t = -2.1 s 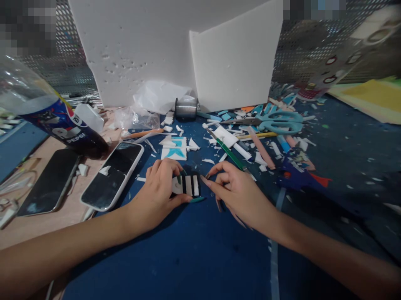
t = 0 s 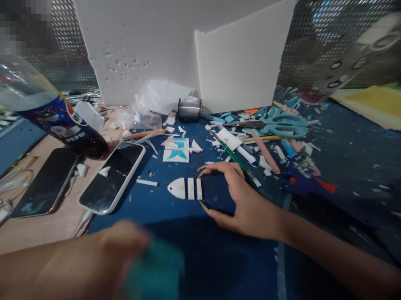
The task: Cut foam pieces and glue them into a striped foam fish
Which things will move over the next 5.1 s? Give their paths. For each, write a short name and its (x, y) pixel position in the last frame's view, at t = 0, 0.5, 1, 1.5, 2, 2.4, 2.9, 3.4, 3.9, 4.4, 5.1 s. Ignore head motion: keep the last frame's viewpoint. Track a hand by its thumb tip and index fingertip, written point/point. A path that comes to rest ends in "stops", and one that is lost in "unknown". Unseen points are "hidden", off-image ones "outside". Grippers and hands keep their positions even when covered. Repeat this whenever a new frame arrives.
white foam piece with teal rectangle: (179, 144) (179, 144) (179, 144) (179, 144) (181, 144) (188, 135) (197, 125) (206, 114) (199, 119) (204, 124) (206, 120)
white foam piece with teal tail shape: (177, 155) (177, 155) (177, 155) (177, 155) (178, 154) (177, 143) (188, 134) (201, 124) (201, 132) (189, 126) (178, 157)
right hand: (209, 204)/(205, 170) (208, 203)/(205, 168) (210, 203)/(205, 170) (210, 204)/(206, 170) (220, 182)/(221, 163) (225, 174)/(227, 162) (234, 164)/(235, 158) (240, 154)/(239, 145) (202, 116)/(198, 118) (206, 120)/(201, 122) (214, 99)/(216, 117)

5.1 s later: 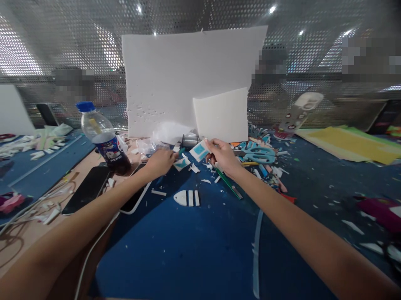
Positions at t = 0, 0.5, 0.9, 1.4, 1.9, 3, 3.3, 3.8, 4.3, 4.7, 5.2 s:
white foam piece with teal rectangle: (199, 151) (195, 151) (195, 152) (194, 151) (192, 149) (192, 154) (192, 155) (193, 155) (186, 163) (181, 169) (181, 169)
left hand: (180, 153)/(181, 149) (192, 147)/(187, 166) (187, 145)/(186, 166) (188, 143)/(187, 165) (184, 141)/(184, 164) (191, 151)/(188, 162) (191, 152)/(188, 162) (191, 152)/(187, 161) (193, 153)/(187, 164) (185, 150)/(185, 151) (196, 168)/(200, 154)
right hand: (203, 139)/(206, 149) (194, 148)/(198, 160) (192, 153)/(193, 159) (197, 149)/(192, 157) (192, 151)/(192, 158) (194, 149)/(196, 155) (193, 150)/(194, 157) (193, 147)/(200, 165) (192, 149)/(193, 167) (210, 137)/(204, 159) (192, 143)/(204, 171)

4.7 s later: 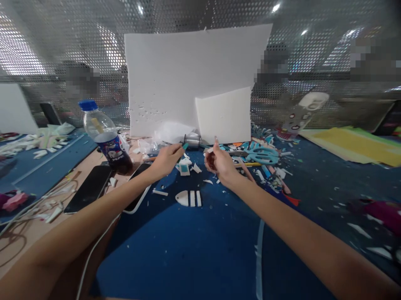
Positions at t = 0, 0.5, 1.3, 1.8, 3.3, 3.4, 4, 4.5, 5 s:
small white foam strip: (207, 152) hidden hidden (222, 172) (210, 185) (210, 185) (213, 184) stops
left hand: (187, 149)/(187, 151) (199, 168)/(203, 154) (189, 214)/(198, 174) (184, 211)/(189, 182) (180, 208)/(183, 187) stops
right hand: (213, 137)/(207, 159) (195, 142)/(206, 171) (214, 165)/(214, 180) (215, 177)/(216, 185) (197, 208)/(201, 191) (197, 209)/(201, 191) (203, 209)/(204, 189) stops

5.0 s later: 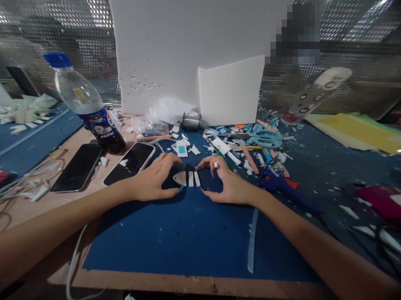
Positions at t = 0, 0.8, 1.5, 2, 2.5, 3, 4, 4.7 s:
small white foam strip: (216, 165) (213, 165) (212, 165) (212, 165) (215, 163) (229, 167) (266, 177) (220, 166)
blue hot glue gun: (280, 183) (280, 183) (280, 183) (280, 183) (280, 183) (280, 183) (280, 183) (266, 179)
left hand: (177, 188)/(182, 167) (177, 188)/(181, 167) (178, 187)/(182, 167) (177, 187)/(182, 168) (179, 188)/(182, 166) (229, 164)/(233, 152) (267, 183)/(267, 155) (219, 173)/(222, 157)
right hand: (203, 191)/(205, 171) (199, 191)/(203, 170) (198, 189)/(200, 169) (198, 189)/(200, 170) (201, 183)/(211, 170) (209, 190)/(211, 181) (272, 171)/(255, 188) (287, 195)/(285, 182)

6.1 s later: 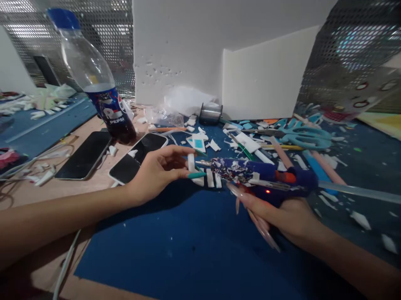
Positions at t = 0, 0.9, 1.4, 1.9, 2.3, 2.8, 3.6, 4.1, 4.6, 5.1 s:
blue hot glue gun: (266, 179) (263, 181) (264, 182) (265, 182) (265, 182) (265, 183) (265, 182) (260, 176) (312, 165) (353, 191)
left hand: (193, 174)/(195, 155) (194, 177)/(194, 156) (193, 175)/(193, 155) (192, 174)/(192, 154) (192, 173)/(192, 153) (195, 175)/(192, 154) (192, 173)/(192, 156) (193, 173)/(192, 155) (190, 166)/(188, 149) (195, 173)/(197, 157)
right hand: (236, 191)/(249, 214) (230, 190)/(265, 231) (231, 192)/(266, 228) (232, 191)/(268, 227) (232, 195)/(266, 226) (234, 195)/(267, 227) (235, 196)/(250, 217) (237, 186)/(257, 211) (291, 183)/(338, 170) (338, 203)/outside

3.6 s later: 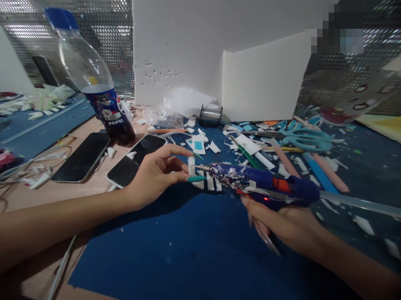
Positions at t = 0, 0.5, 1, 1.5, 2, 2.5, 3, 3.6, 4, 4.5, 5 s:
small white foam strip: (191, 166) (191, 166) (190, 161) (196, 168) (258, 182) (260, 177) (244, 174) (235, 174) (233, 175) (232, 175) (231, 177)
blue hot glue gun: (266, 185) (261, 179) (312, 168) (352, 194) (358, 197) stops
left hand: (192, 176)/(191, 158) (193, 176)/(192, 157) (190, 169)/(188, 152) (194, 176)/(197, 159) (253, 202)/(261, 166) (249, 189)/(263, 158) (229, 193)/(225, 167) (239, 251)/(228, 204) (239, 248)/(226, 201) (222, 206)/(209, 178) (218, 190)/(211, 173)
right hand: (235, 200)/(251, 221) (238, 189)/(259, 216) (292, 185)/(340, 173) (340, 207)/outside (280, 154)/(263, 191) (275, 152)/(256, 175) (244, 159)/(255, 179) (233, 162)/(247, 176) (243, 170)/(242, 165) (239, 189)/(234, 166) (239, 189)/(232, 169)

